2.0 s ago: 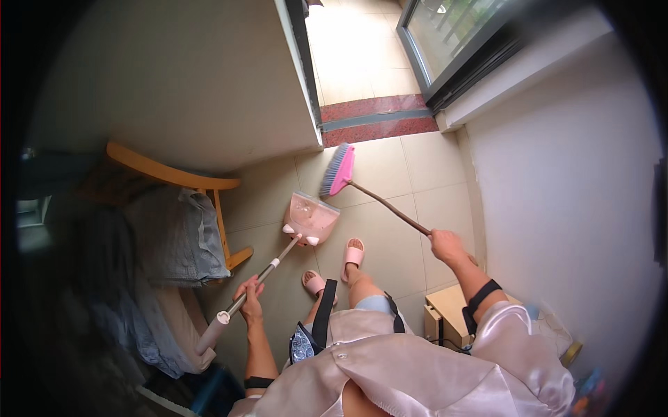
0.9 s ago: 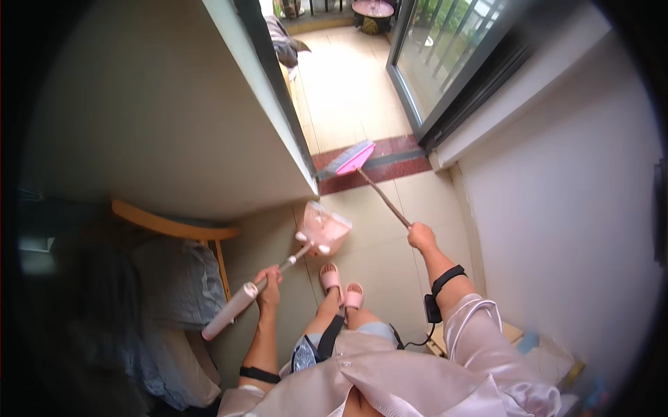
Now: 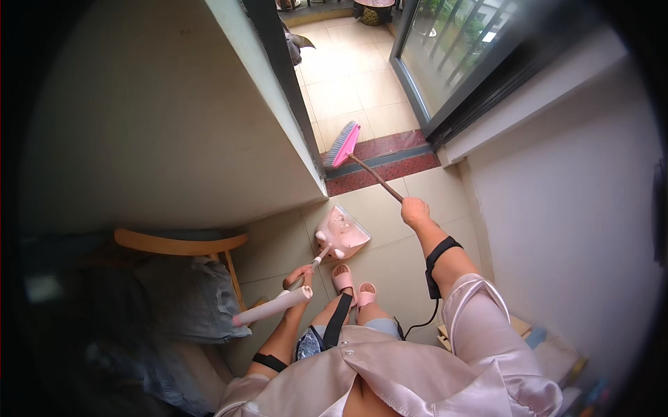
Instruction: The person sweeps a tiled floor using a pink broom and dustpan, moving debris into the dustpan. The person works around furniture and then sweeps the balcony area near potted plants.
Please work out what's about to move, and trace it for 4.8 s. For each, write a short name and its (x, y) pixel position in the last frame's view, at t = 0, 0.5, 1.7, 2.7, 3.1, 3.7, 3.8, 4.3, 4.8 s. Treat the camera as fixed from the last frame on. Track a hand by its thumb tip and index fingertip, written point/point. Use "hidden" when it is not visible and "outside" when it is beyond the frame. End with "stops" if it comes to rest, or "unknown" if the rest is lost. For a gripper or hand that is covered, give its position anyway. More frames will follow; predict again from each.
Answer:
pink broom with wooden handle: (345, 148) (353, 181) (377, 182) (434, 191) (468, 200) (479, 241) (481, 252) (490, 258) (510, 284)
pink long-handled dustpan: (340, 236) (320, 247) (347, 238) (388, 226) (437, 232) (445, 224) (448, 221) (455, 231) (462, 245)
left hand: (306, 271)/(309, 271) (300, 273)/(298, 274) (294, 253)/(297, 254) (337, 247)/(338, 246) (378, 231)/(380, 231) (397, 228)/(398, 227) (402, 223)/(404, 221) (403, 212)/(402, 213) (412, 210)/(411, 212)
right hand: (407, 205)/(407, 207) (431, 236)/(431, 236) (395, 277)/(396, 279) (433, 285)/(432, 289) (438, 297)/(434, 301) (444, 319)/(437, 326) (445, 328)/(437, 335) (439, 305)/(428, 310) (468, 320)/(460, 324)

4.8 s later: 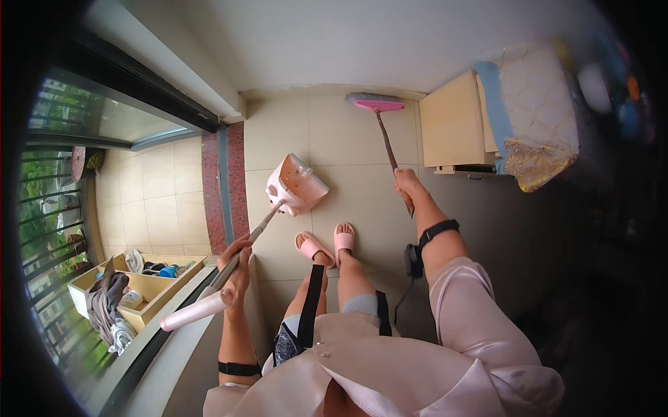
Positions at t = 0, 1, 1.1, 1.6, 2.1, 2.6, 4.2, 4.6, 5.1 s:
pink broom with wooden handle: (377, 105) (410, 147) (410, 155) (374, 185) (298, 235) (381, 238) (340, 279) (415, 292) (354, 311)
pink long-handled dustpan: (295, 188) (325, 187) (326, 187) (331, 183) (281, 212) (297, 237) (422, 298) (439, 314) (450, 322)
left hand: (245, 247)/(249, 244) (263, 243)/(268, 241) (264, 242)/(269, 240) (229, 268)/(242, 264) (202, 307)/(212, 300) (205, 318)/(214, 314) (348, 335)/(349, 329) (373, 352)/(372, 345) (388, 363)/(385, 355)
right hand: (394, 167)/(394, 178) (419, 220)/(416, 230) (420, 234)/(416, 242) (421, 292)/(422, 293) (382, 284)/(384, 283) (445, 316)/(446, 315) (364, 336)/(358, 325) (414, 358)/(412, 353) (363, 354)/(362, 355)

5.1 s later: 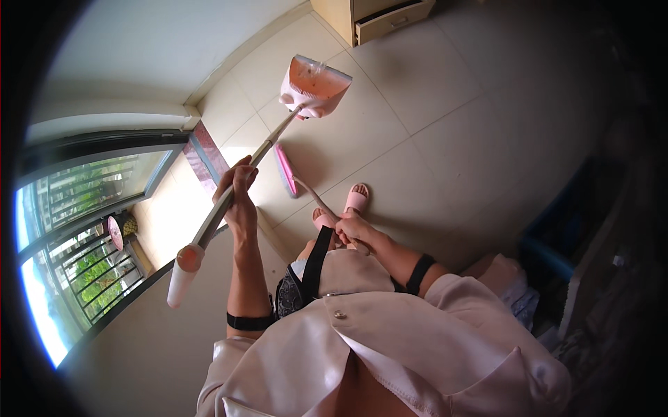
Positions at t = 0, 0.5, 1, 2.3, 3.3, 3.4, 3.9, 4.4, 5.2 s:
pink broom with wooden handle: (287, 172) (330, 152) (368, 115) (309, 52) (375, 56) (384, 53) (468, 86) (424, 94) (477, 56)
pink long-handled dustpan: (313, 91) (326, 104) (326, 114) (327, 126) (347, 123) (346, 122) (403, 99) (423, 97) (464, 101)
left hand: (238, 165)/(249, 164) (244, 157)/(252, 152) (246, 148)/(255, 144) (265, 145)/(269, 147) (268, 140)/(272, 144) (268, 140)/(272, 145) (315, 99)/(318, 106) (191, 93)/(194, 115) (368, 69)/(373, 76)
right hand: (336, 225)/(336, 227) (392, 185)/(392, 186) (434, 195)/(428, 180) (328, 113)/(330, 115) (394, 133)/(395, 137) (403, 123)/(404, 125) (476, 174)/(475, 177) (464, 188)/(460, 187) (491, 141)/(488, 138)

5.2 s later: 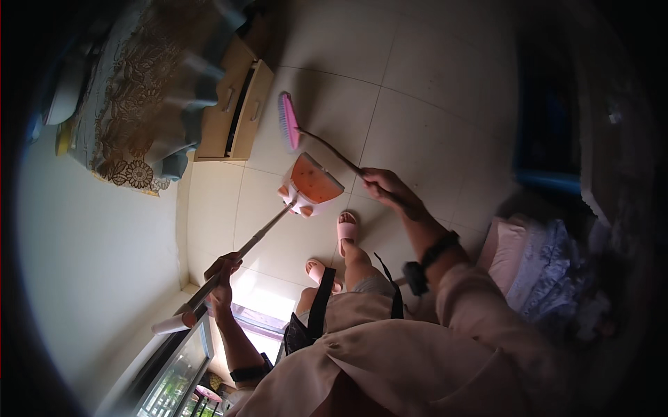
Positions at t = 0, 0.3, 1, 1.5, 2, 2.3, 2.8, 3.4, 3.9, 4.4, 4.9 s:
pink broom with wooden handle: (291, 123) (300, 118) (311, 81) (310, 67) (373, 85) (328, 146) (397, 130) (378, 125) (424, 121) (427, 263) (423, 152)
pink long-handled dustpan: (309, 187) (314, 180) (303, 152) (288, 119) (285, 97) (291, 91) (316, 126) (321, 139) (328, 105) (381, 82) (411, 58)
left hand: (230, 262)/(237, 259) (238, 243)/(244, 246) (223, 214)/(228, 216) (219, 168)/(225, 165) (207, 134)/(208, 135) (186, 120)/(188, 127) (215, 131)/(220, 137) (223, 133)/(229, 138) (249, 95)/(253, 100) (319, 42)/(319, 50) (344, 9)/(344, 17)
right hand: (366, 177)/(362, 176) (360, 160)/(360, 162) (362, 146)/(366, 153) (360, 115)/(357, 120) (404, 181)/(404, 188) (393, 240)/(393, 245) (437, 202)/(439, 207) (427, 191)/(429, 198) (439, 240)/(439, 250) (390, 269)/(391, 272) (350, 127)/(352, 127)

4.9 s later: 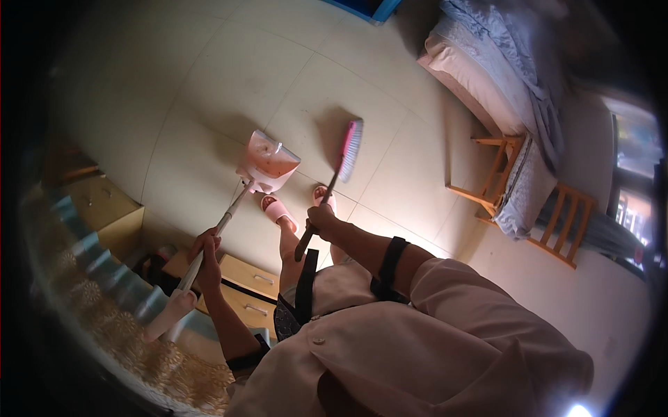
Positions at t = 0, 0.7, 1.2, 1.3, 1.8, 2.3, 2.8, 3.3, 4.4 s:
pink broom with wooden handle: (348, 151) (381, 158) (290, 116) (304, 113) (331, 134) (353, 107) (420, 134) (338, 75) (329, 46)
pink long-handled dustpan: (266, 165) (226, 161) (227, 160) (227, 159) (227, 162) (240, 146) (284, 106) (290, 104) (255, 102)
left hand: (208, 237)/(214, 234) (166, 220)/(173, 218) (164, 210)/(171, 210) (163, 209)/(170, 209) (165, 207)/(171, 205) (159, 192)/(167, 192) (179, 155)/(187, 161) (183, 150)/(191, 160) (182, 172)/(188, 174)
right hand: (308, 215)/(309, 214) (350, 214)/(352, 219) (295, 216)/(296, 220) (321, 219)/(321, 225) (292, 229)/(296, 228) (340, 210)/(339, 213) (368, 177)/(368, 182) (343, 172)/(342, 176) (379, 149)/(380, 153)

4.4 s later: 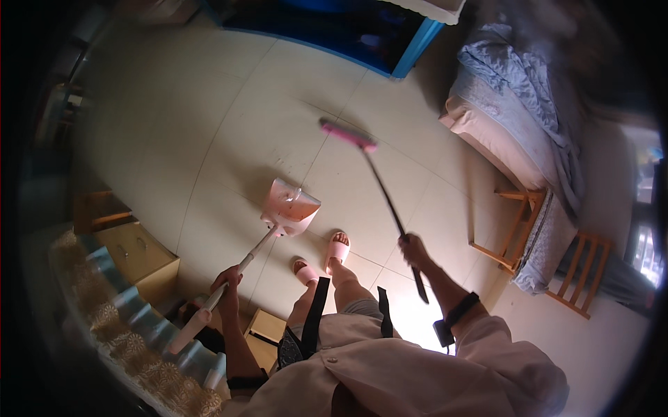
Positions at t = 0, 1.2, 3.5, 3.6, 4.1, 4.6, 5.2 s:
pink broom with wooden handle: (352, 138) (261, 111) (212, 185) (208, 203) (266, 208) (260, 161) (294, 189)
pink long-handled dustpan: (288, 210) (215, 207) (216, 266) (214, 273) (206, 279) (222, 261) (229, 261)
left hand: (232, 272)/(237, 271) (180, 272)/(182, 269) (184, 349)/(187, 344) (187, 355)/(189, 351) (188, 354)/(190, 350) (187, 333)/(190, 331) (193, 319)/(195, 317)
right hand: (399, 239)/(401, 241) (318, 171)/(327, 180) (290, 208)/(293, 206) (281, 215)/(284, 213) (369, 180)/(375, 174) (342, 195)/(351, 193) (406, 249)/(415, 248)

